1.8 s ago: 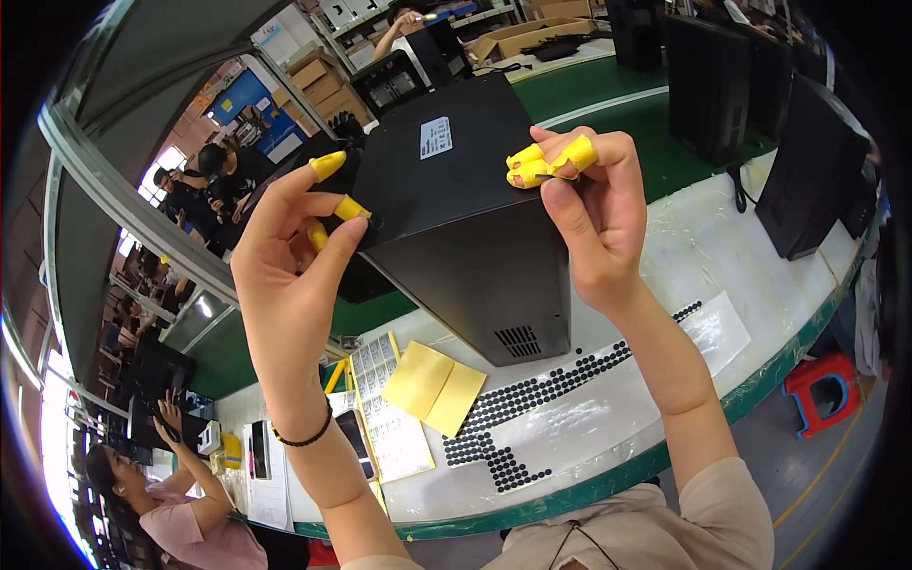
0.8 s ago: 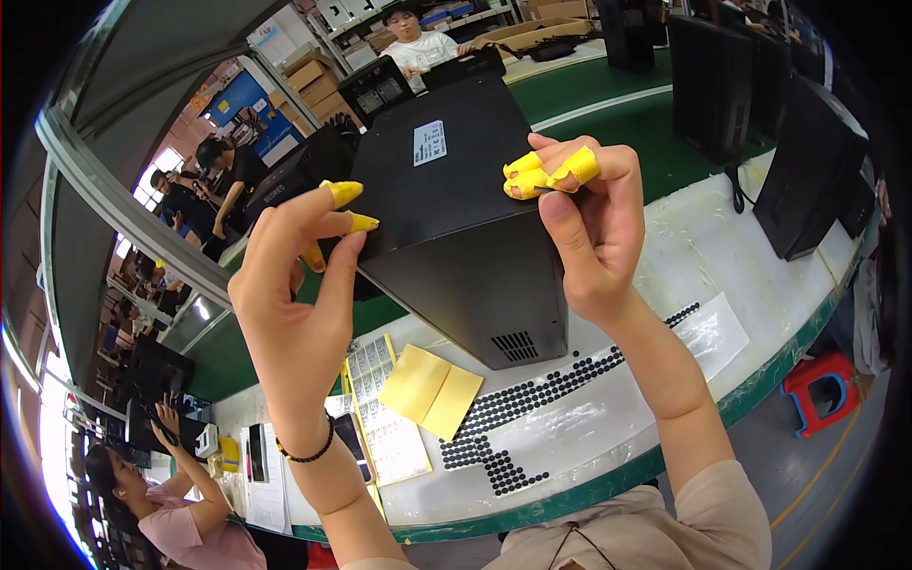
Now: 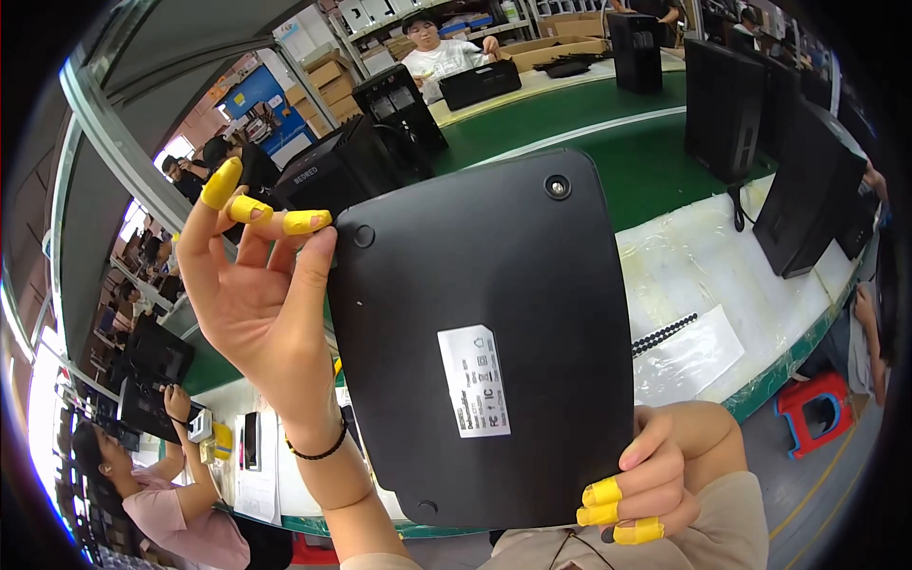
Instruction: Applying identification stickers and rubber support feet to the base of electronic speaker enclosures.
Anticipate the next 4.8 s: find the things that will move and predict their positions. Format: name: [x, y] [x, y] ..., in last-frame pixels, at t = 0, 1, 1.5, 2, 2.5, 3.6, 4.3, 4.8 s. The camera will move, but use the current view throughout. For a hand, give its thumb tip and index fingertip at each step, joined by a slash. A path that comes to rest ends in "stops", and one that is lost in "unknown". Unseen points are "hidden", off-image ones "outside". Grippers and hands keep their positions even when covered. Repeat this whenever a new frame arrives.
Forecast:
black speaker enclosure: [482, 342] [494, 349] [482, 361] [488, 353] [484, 270] [512, 125] [551, 121] [563, 118]
black speaker enclosure: [336, 171] [336, 171] [336, 171] [336, 171] [336, 171] [336, 171] [336, 171] [425, 166]
round black rubber foot: [608, 534] [614, 539] [569, 197] [559, 188] [522, 112] hidden hidden hidden
round black rubber foot: [428, 509] [435, 511] [425, 514] [426, 510] [397, 401] [453, 195] hidden hidden
left hand: [320, 237]/[222, 183] [367, 245]/[277, 140] [368, 227]/[369, 151] [372, 217]/[370, 144] [295, 197]/[332, 148] [554, 229]/[579, 205] [518, 211]/[512, 187] [340, 140]/[331, 154]
right hand: [586, 540]/[623, 526] [604, 554]/[645, 534] [602, 200]/[621, 185] [607, 216]/[594, 197] [651, 281]/[631, 164] [547, 200]/[557, 161] [558, 78]/[568, 62] [588, 113]/[596, 95]

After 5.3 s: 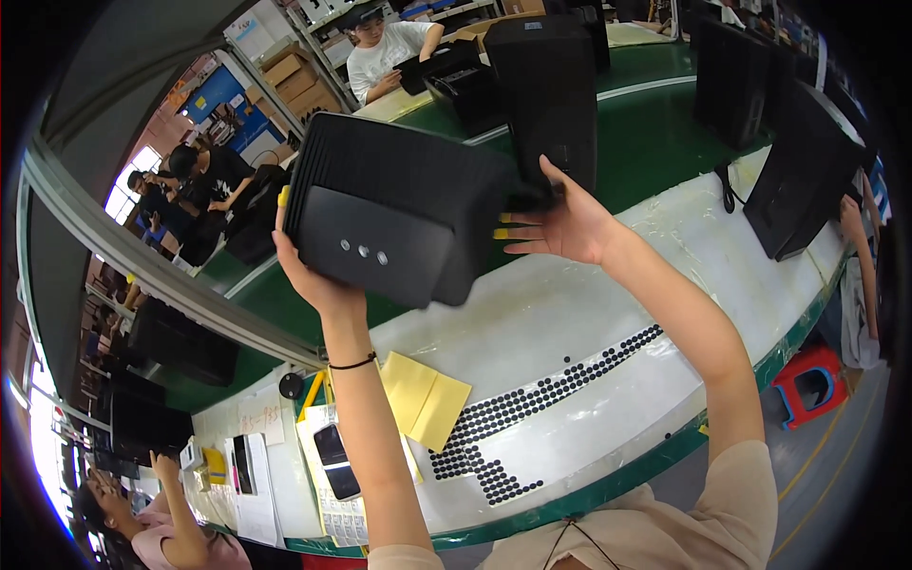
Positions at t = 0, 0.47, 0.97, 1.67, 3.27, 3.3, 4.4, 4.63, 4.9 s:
black speaker enclosure: [396, 211] [496, 279] [505, 266] [537, 304] stops
yellow-backed label sheet: [425, 400] [425, 400] [425, 400] [425, 400] [425, 400] [425, 400] [458, 459] [474, 454] [477, 453]
left hand: [284, 232]/[294, 198] [459, 291]/[402, 235] [537, 385]/[408, 359] outside [377, 408]/[351, 393] [384, 407]/[357, 391] [491, 517]/[498, 519] [516, 515]/[525, 510] [528, 502]/[506, 478]
right hand: [543, 158]/[510, 206] [552, 236]/[531, 250] [540, 254]/[537, 217] [620, 324]/[611, 271] [558, 457]/[548, 452] [556, 460]/[546, 454] [527, 472]/[522, 421] [531, 456]/[533, 414] [534, 466]/[538, 429]

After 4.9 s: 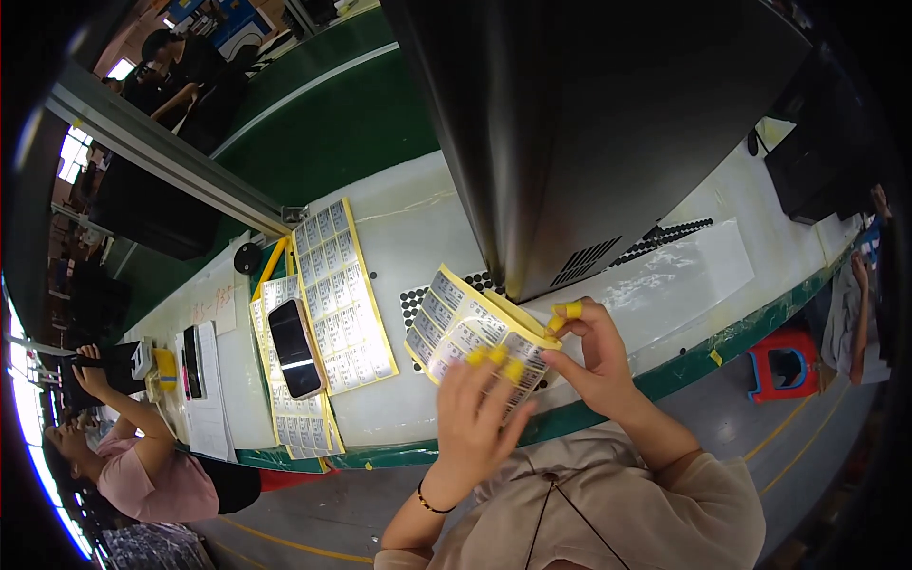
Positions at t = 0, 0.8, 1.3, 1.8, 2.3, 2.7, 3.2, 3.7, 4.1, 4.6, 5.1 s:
yellow-backed label sheet: [477, 335] [589, 414] [579, 414] [582, 396] [580, 393] [581, 393] [564, 393] [552, 395] [540, 392] [533, 398] [409, 352]
silver identification sticker: hidden hidden hidden hidden hidden hidden hidden hidden [582, 358] [568, 362] [606, 355]
left hand: [531, 408]/[509, 373] [559, 432]/[572, 393] [560, 405]/[569, 386] [560, 397]/[559, 371] [549, 398]/[551, 383] [547, 398]/[552, 385] [516, 396]/[521, 392] [532, 405]/[542, 397] [519, 397]/[527, 403] [512, 391]/[520, 394] [369, 327]/[373, 319]
right hand: [543, 360]/[556, 311] [603, 427]/[603, 444] [573, 396]/[569, 370] [596, 356]/[602, 351] [600, 355]/[603, 346] [618, 346]/[618, 345] [595, 353]/[589, 352] [605, 352]/[576, 354] [588, 342]/[569, 340] [575, 353]/[570, 340] [634, 358]/[642, 353]

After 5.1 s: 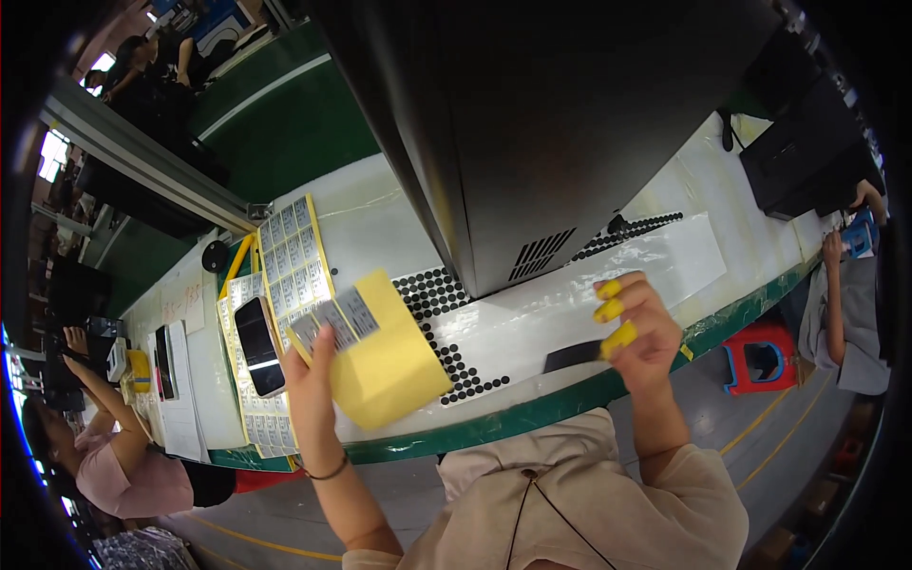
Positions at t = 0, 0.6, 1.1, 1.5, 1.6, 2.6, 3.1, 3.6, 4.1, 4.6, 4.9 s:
black speaker enclosure: [524, 125] [524, 125] [524, 80] [567, 221] [559, 222] [574, 231] [592, 240] [657, 265] [559, 83] [534, 24] [534, 24]
yellow-backed label sheet: [370, 351] [358, 326] stops
silver identification sticker: [573, 356] [788, 205] outside [797, 337] [782, 330] [763, 362] [753, 381] [813, 340] outside hidden hidden

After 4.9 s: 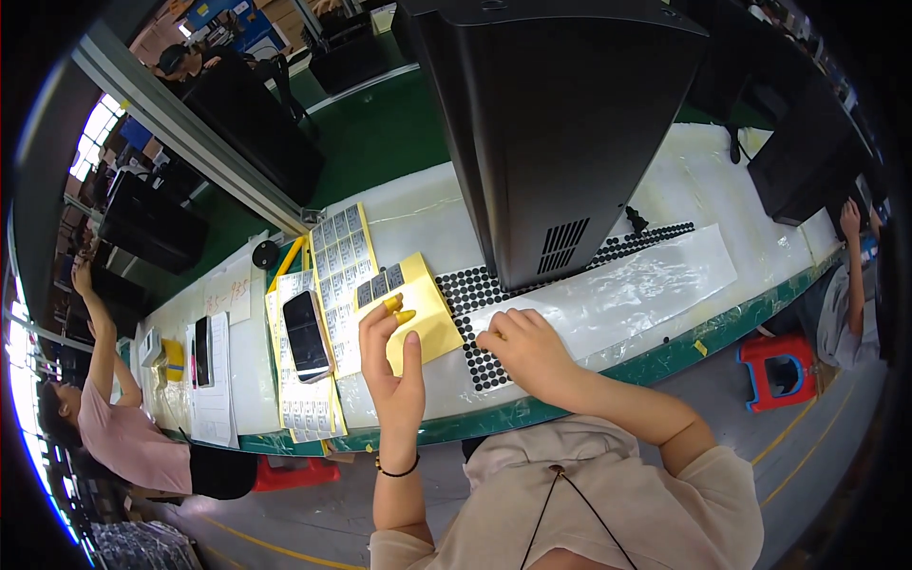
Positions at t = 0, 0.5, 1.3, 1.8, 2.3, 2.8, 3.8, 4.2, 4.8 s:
round black rubber foot: hidden [529, 329] [667, 241] [645, 5] [672, 34] [658, 32] stops
round black rubber foot: hidden hidden hidden hidden [681, 14] [687, 24] [688, 28] outside outside
round black rubber foot: hidden hidden hidden hidden hidden [330, 135] [442, 93] hidden hidden
left hand: [417, 336]/[407, 321] [481, 373]/[491, 348] [486, 370]/[506, 336] [492, 346]/[504, 330] [462, 321]/[461, 308] [373, 92]/[289, 36] [461, 76]/[465, 16] [475, 115]/[475, 55] [471, 119]/[471, 69]
right hand: [502, 353]/[490, 343] [532, 321]/[522, 319] [659, 240]/[668, 221] [662, 10]/[662, 0] [676, 18]/[695, 14] [691, 30]/[699, 15] [686, 29]/[693, 14] outside outside

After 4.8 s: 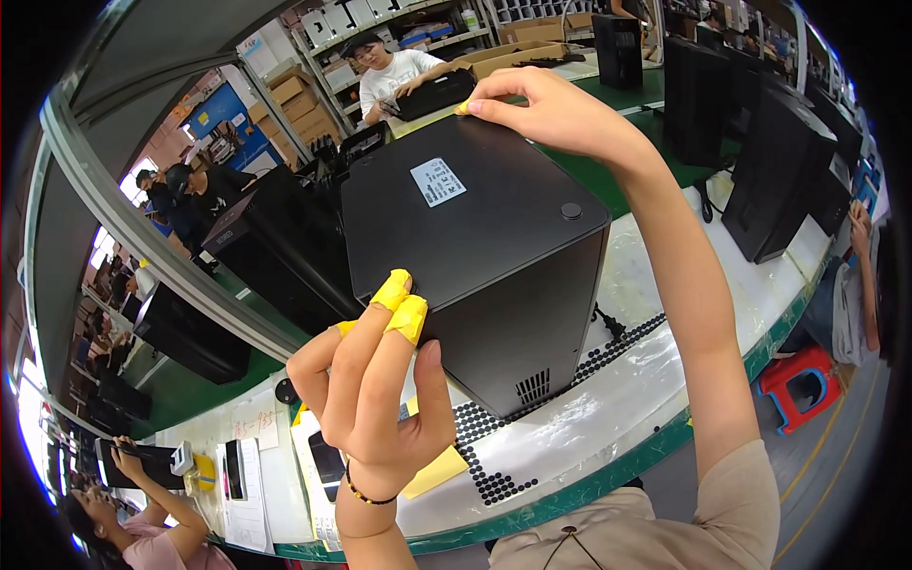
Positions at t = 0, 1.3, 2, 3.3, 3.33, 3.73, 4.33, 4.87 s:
black speaker enclosure: [479, 259] [464, 258] [464, 259] [464, 153] [469, 151] [460, 159] [473, 158] [473, 158]
black speaker enclosure: [278, 249] [278, 249] [278, 249] [278, 249] [278, 249] [337, 216] [342, 213] [310, 281]
silver identification sticker: [437, 181] [421, 186] [420, 188] [432, 90] [434, 87] [426, 83] [447, 81] [447, 81]
round black rubber foot: [570, 211] [542, 216] [541, 218] hidden hidden hidden hidden hidden
left hand: [419, 342]/[406, 320] [356, 151]/[306, 120] [301, 181]/[271, 144] [460, 254]/[466, 230] [438, 247]/[434, 222] [261, 206]/[259, 225] [247, 207]/[242, 218] [233, 306]/[256, 290]
right hand: [473, 116]/[482, 118] [454, 110]/[435, 113] [474, 108]/[460, 101] [483, 114]/[476, 102] [481, 104]/[474, 96] [467, 75]/[487, 65] [471, 179]/[482, 167] [455, 228]/[437, 264]

